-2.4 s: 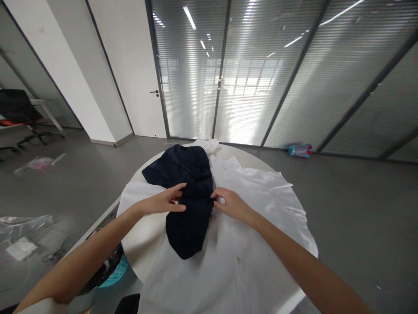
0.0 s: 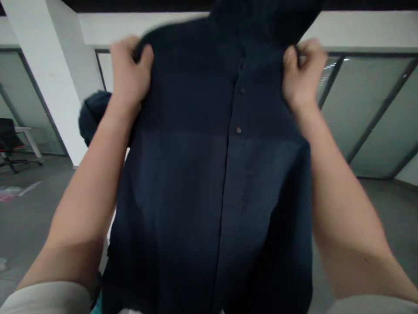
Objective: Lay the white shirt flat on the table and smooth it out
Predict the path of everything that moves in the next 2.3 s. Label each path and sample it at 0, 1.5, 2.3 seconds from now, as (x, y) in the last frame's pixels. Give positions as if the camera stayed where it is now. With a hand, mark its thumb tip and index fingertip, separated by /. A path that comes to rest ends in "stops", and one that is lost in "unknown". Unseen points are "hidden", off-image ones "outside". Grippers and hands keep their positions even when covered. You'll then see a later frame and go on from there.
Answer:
navy short-sleeved shirt: (212, 166) (206, 229) (208, 234)
left hand: (158, 75)/(158, 86) (194, 178)/(193, 178) (224, 199)/(221, 194)
right hand: (271, 77)/(266, 83) (219, 177)/(220, 177) (261, 212)/(268, 214)

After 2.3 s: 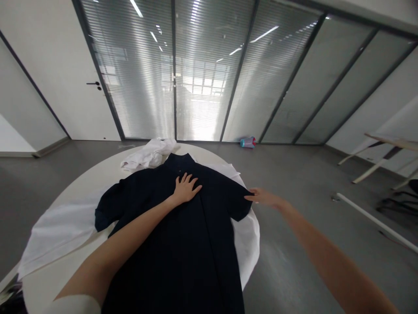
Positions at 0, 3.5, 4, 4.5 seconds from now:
white long-sleeved shirt: (150, 154) (150, 154) (153, 151) (136, 114)
left hand: (201, 186)/(197, 178) (126, 202)/(133, 194) (154, 159)/(146, 152) (120, 104)/(111, 100)
right hand: (242, 195)/(248, 196) (225, 219)/(223, 219) (206, 223)/(201, 221) (206, 223)/(202, 223)

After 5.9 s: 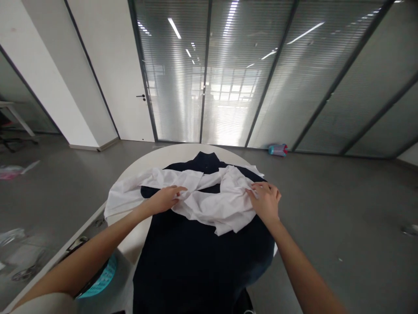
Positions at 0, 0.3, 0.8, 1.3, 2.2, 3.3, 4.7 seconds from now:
white long-sleeved shirt: (222, 201) (231, 214) (246, 237) (247, 227) (188, 239) (191, 221) (202, 208)
left hand: (180, 201)/(185, 194) (157, 224)/(155, 226) (239, 197)/(231, 181) (212, 179)/(196, 157) (125, 177)/(127, 175) (127, 175)/(112, 164) (195, 158)/(194, 156)

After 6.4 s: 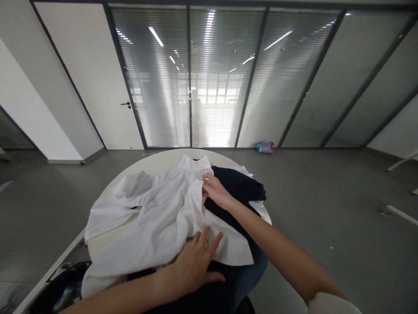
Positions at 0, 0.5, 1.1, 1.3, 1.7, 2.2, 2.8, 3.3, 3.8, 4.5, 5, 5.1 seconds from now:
white long-sleeved shirt: (170, 218) (164, 200) (141, 191) (173, 211) (185, 233) (196, 223) (205, 222) (203, 221) (205, 218) (185, 205) (181, 205) (179, 205)
left hand: (217, 280)/(222, 235) (153, 172)/(153, 175) (140, 157)/(139, 163) (174, 220)/(172, 228) (208, 175)/(210, 177) (215, 184)/(219, 181) (220, 172)/(222, 168) (207, 165)/(209, 161) (207, 164)/(206, 157) (177, 175)/(172, 166) (162, 183)/(164, 179) (146, 197)/(150, 188)
right hand: (198, 184)/(203, 181) (205, 209)/(205, 208) (241, 185)/(237, 187) (281, 165)/(277, 170) (291, 213)/(283, 208) (313, 192)/(300, 187) (290, 221)/(285, 215) (261, 209)/(260, 207) (283, 198)/(278, 198) (202, 179)/(205, 172) (203, 176)/(205, 174) (205, 185)/(208, 185)

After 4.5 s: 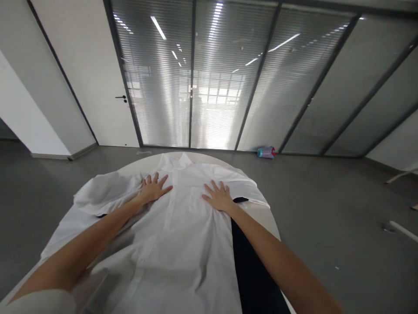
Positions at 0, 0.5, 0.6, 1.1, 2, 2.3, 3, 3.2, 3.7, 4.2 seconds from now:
white long-sleeved shirt: (180, 227) (173, 230) (170, 234) (158, 236) (164, 270) (165, 247) (166, 247) (168, 245) (168, 235) (172, 236)
left hand: (171, 187)/(166, 175) (149, 202)/(154, 193) (125, 225)/(134, 209) outside/(83, 264) (55, 208)/(60, 192) (74, 193)/(87, 172) (32, 227)/(25, 208) (57, 200)/(57, 195) (116, 176)/(117, 177) (158, 159)/(155, 157)
right hand: (202, 195)/(205, 184) (204, 192)/(206, 188) (207, 206)/(210, 206) (220, 304)/(214, 299) (206, 243)/(202, 232) (175, 210)/(171, 206) (176, 212)/(172, 210) (176, 212)/(172, 210) (176, 211)/(179, 197) (177, 211)/(180, 198)

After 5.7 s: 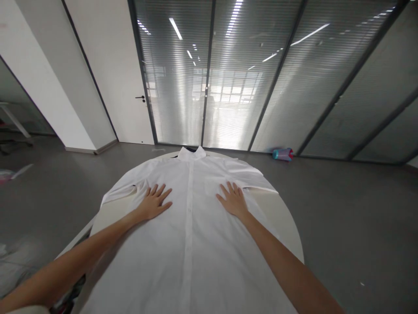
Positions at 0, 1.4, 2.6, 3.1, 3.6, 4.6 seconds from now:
white long-sleeved shirt: (191, 227) (192, 219) (191, 213) (191, 215) stops
left hand: (171, 203)/(172, 190) (180, 175)/(176, 168) (159, 166)/(153, 163) (159, 166)/(154, 163) (159, 166)/(154, 164) (175, 169)/(173, 162)
right hand: (217, 195)/(221, 185) (222, 177)/(226, 171) (249, 163)/(250, 164) unknown

